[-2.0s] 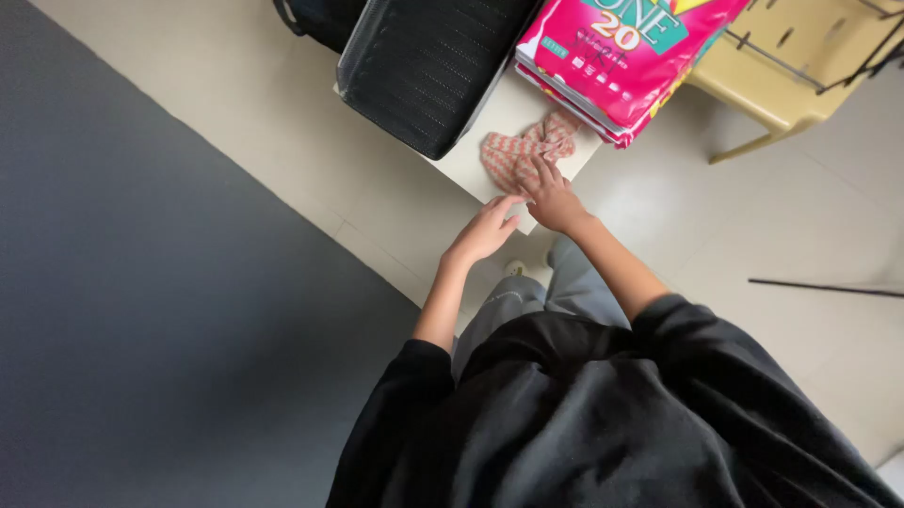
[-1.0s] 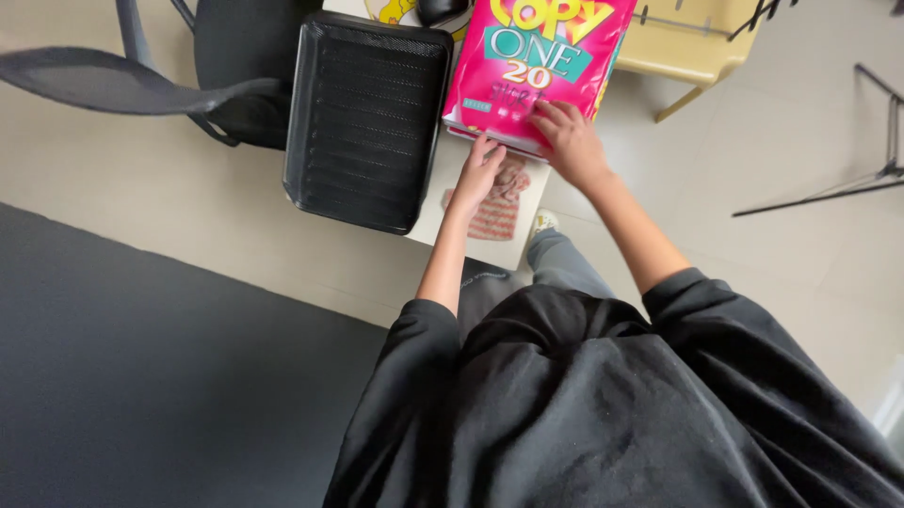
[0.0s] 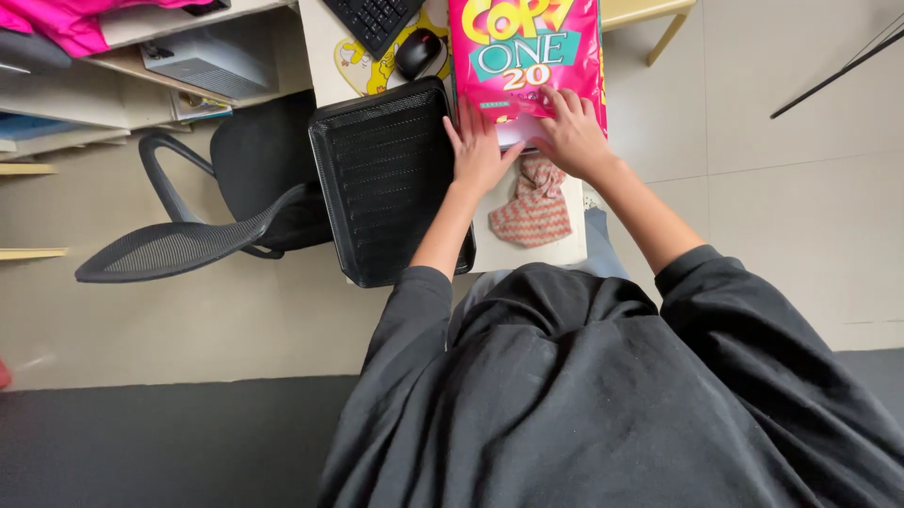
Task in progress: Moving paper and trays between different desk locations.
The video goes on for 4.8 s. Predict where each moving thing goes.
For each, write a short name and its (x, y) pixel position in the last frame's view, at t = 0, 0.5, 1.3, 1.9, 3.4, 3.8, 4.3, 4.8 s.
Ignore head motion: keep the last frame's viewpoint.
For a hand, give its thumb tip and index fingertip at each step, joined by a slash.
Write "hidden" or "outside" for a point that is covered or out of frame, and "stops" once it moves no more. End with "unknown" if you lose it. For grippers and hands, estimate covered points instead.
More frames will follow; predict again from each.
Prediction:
left hand: (524, 145)/(485, 99) (507, 153)/(491, 112) (546, 189)/(553, 161) (518, 143)/(525, 127) (512, 144)/(512, 121) (505, 146)/(508, 117) (502, 141)/(509, 100) (503, 140)/(508, 106)
right hand: (533, 146)/(538, 114) (537, 140)/(532, 114) (550, 136)/(543, 105) (549, 145)/(541, 111) (556, 141)/(542, 119) (555, 142)/(541, 113) (547, 128)/(538, 105) (550, 128)/(543, 106)

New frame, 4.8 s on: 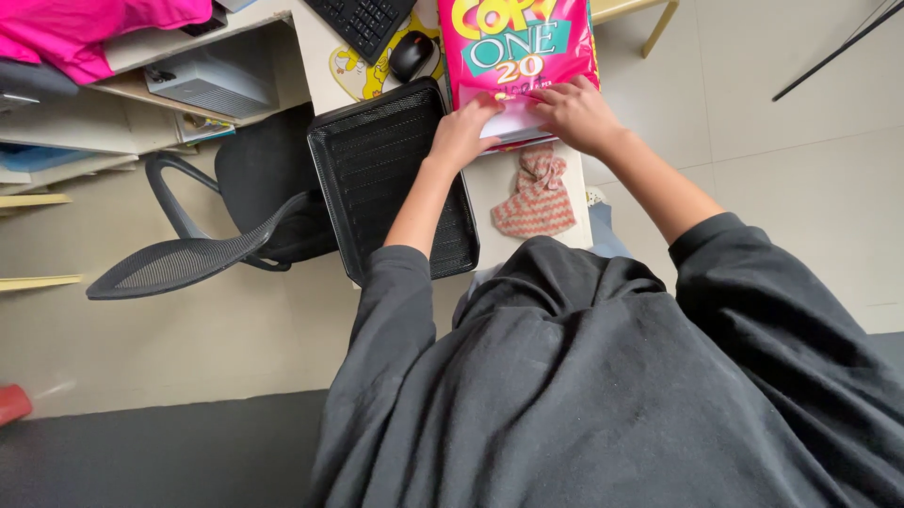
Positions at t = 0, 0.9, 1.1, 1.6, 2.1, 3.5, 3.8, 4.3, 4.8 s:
stack of white paper: hidden hidden hidden (513, 164) (517, 172) (489, 202) (421, 202) (299, 209) (310, 219)
pink copy paper pack: (520, 59) (513, 71) (521, 77) (514, 81) (482, 23) stops
left hand: (498, 141)/(500, 107) (510, 168)/(514, 162) (514, 174)/(518, 167) (480, 172)/(495, 161) (457, 192)/(470, 182) (430, 223)/(427, 208) (371, 255)/(363, 246) (288, 246)/(264, 245) (301, 252)/(283, 251)
right hand: (544, 125)/(536, 105) (543, 140)/(534, 133) (542, 148)/(533, 128) (536, 172)/(526, 154) (531, 208)/(522, 192) (540, 221)/(533, 212) (472, 241)/(468, 227) (349, 201)/(350, 194) (354, 188)/(357, 178)

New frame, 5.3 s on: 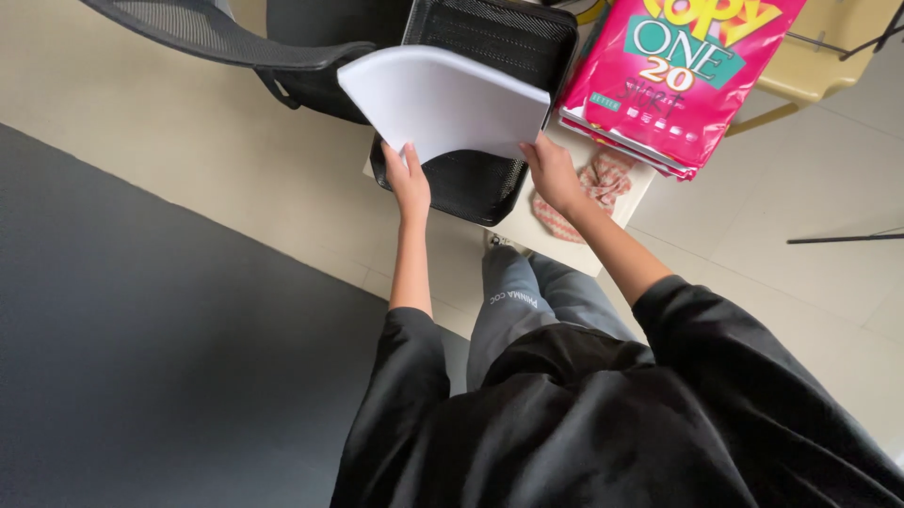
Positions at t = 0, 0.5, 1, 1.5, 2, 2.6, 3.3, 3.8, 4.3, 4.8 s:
stack of white paper: (449, 103) (522, 104) (517, 126) (513, 104) (508, 103) (506, 93) (503, 85) (503, 74) stops
pink copy paper pack: (674, 65) (674, 65) (674, 65) (674, 65) (674, 65) (674, 65) (674, 65) (689, 80) (697, 73) (703, 73)
left hand: (408, 144)/(392, 129) (449, 141)/(443, 131) (460, 147)/(449, 136) (459, 122)/(457, 115) (460, 120)/(455, 106) (465, 120)/(452, 90) (483, 122)/(477, 89) (574, 147)/(587, 146) (618, 150)/(643, 125) (618, 133)/(637, 117)
right hand: (522, 144)/(525, 133) (561, 167)/(564, 154) (552, 174)/(562, 183) (549, 156)/(560, 169) (546, 156)/(558, 164) (539, 154)/(569, 142) (542, 160)/(563, 147) (645, 168)/(649, 148) (648, 163)/(660, 128) (650, 155)/(652, 123)

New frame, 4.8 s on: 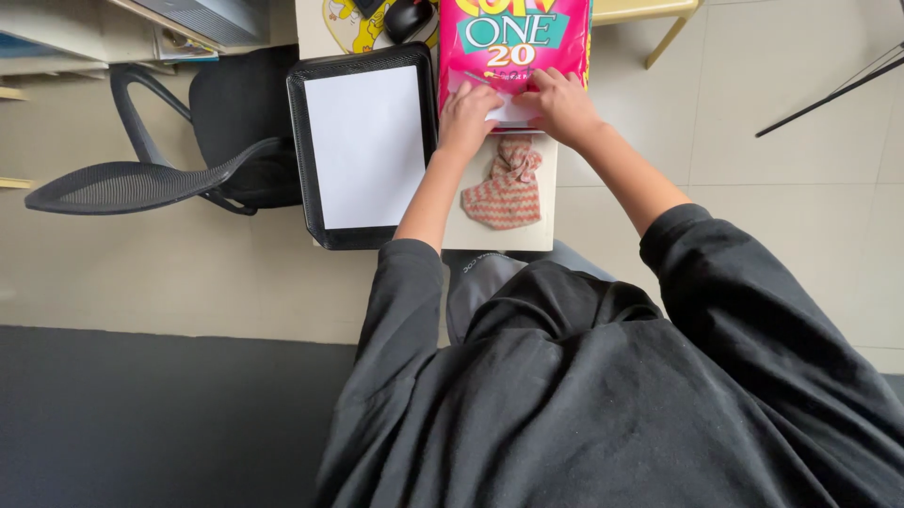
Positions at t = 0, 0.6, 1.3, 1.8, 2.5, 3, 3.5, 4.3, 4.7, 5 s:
stack of white paper: hidden hidden (477, 105) (484, 148) (496, 172) (485, 71) (518, 27) (422, 145) (429, 152) (430, 152)
pink copy paper pack: (514, 45) (512, 46) (511, 37) (542, 56) stops
left hand: (494, 124)/(499, 104) (493, 126)/(496, 108) (488, 122)/(483, 119) (458, 165)/(455, 154) (411, 214)/(418, 199) (433, 123)/(407, 105) (456, 77)/(435, 60) (378, 176)/(366, 166) (391, 185)/(375, 173) (389, 188)/(375, 170)
right hand: (533, 126)/(516, 100) (530, 124)/(514, 103) (521, 106)/(521, 91) (506, 195)/(505, 169) (537, 194)/(538, 162) (554, 103)/(557, 76) (571, 60)/(581, 36) (464, 171)/(475, 167) (474, 174)/(489, 152) (479, 175)/(491, 146)

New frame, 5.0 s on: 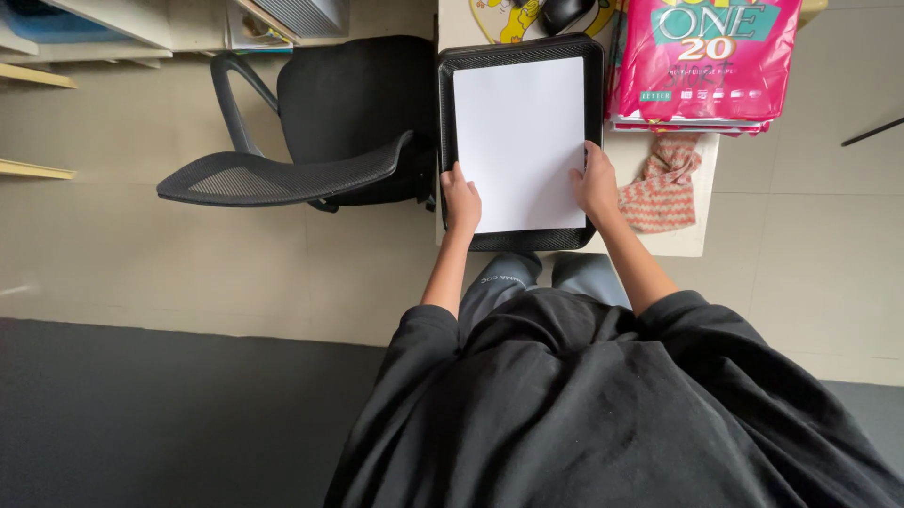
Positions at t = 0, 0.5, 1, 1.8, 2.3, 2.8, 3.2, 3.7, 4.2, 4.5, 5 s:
black mesh tray: (520, 143) (520, 143) (520, 143) (520, 143) (520, 143) (524, 149) (526, 146) (534, 146) (549, 157) (548, 174) (461, 191)
stack of white paper: (520, 144) (520, 142) (521, 142) (520, 149) (521, 150) (525, 153) (526, 146) (531, 148) (537, 152) (532, 168) (489, 162)
left hand: (469, 181)/(456, 162) (481, 183)/(455, 162) (488, 179)/(458, 163) (485, 172)/(470, 177) (480, 172)/(464, 169) (455, 197)/(445, 180) (463, 186)/(448, 172) (458, 191)/(447, 182) (457, 185)/(450, 180) (460, 181)/(456, 176) (425, 215)/(432, 206)
right hand: (573, 170)/(589, 141) (571, 175)/(590, 142) (568, 175)/(585, 159) (570, 178)/(587, 165) (574, 181)/(589, 166) (594, 193)/(614, 179) (597, 190)/(616, 181) (603, 190)/(618, 189) (604, 188)/(611, 193) (609, 198)/(615, 201) (579, 166)/(587, 167)

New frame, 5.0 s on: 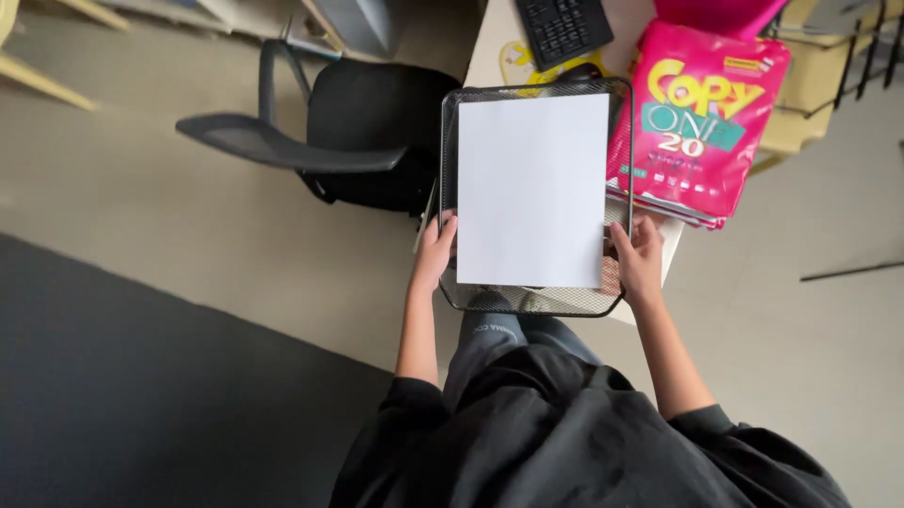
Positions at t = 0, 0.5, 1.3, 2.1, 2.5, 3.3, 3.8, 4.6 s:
black mesh tray: (534, 198) (345, 143) (212, 57) outside outside outside outside outside
stack of white paper: (533, 192) (304, 124) (164, 25) outside outside outside outside outside
left hand: (454, 219)/(462, 214) (285, 200)/(297, 195) (167, 120)/(187, 127) (105, 70)/(123, 74) outside outside outside outside
right hand: (614, 226)/(620, 229) (448, 129)/(452, 131) (317, 45)/(322, 47) outside outside outside outside outside

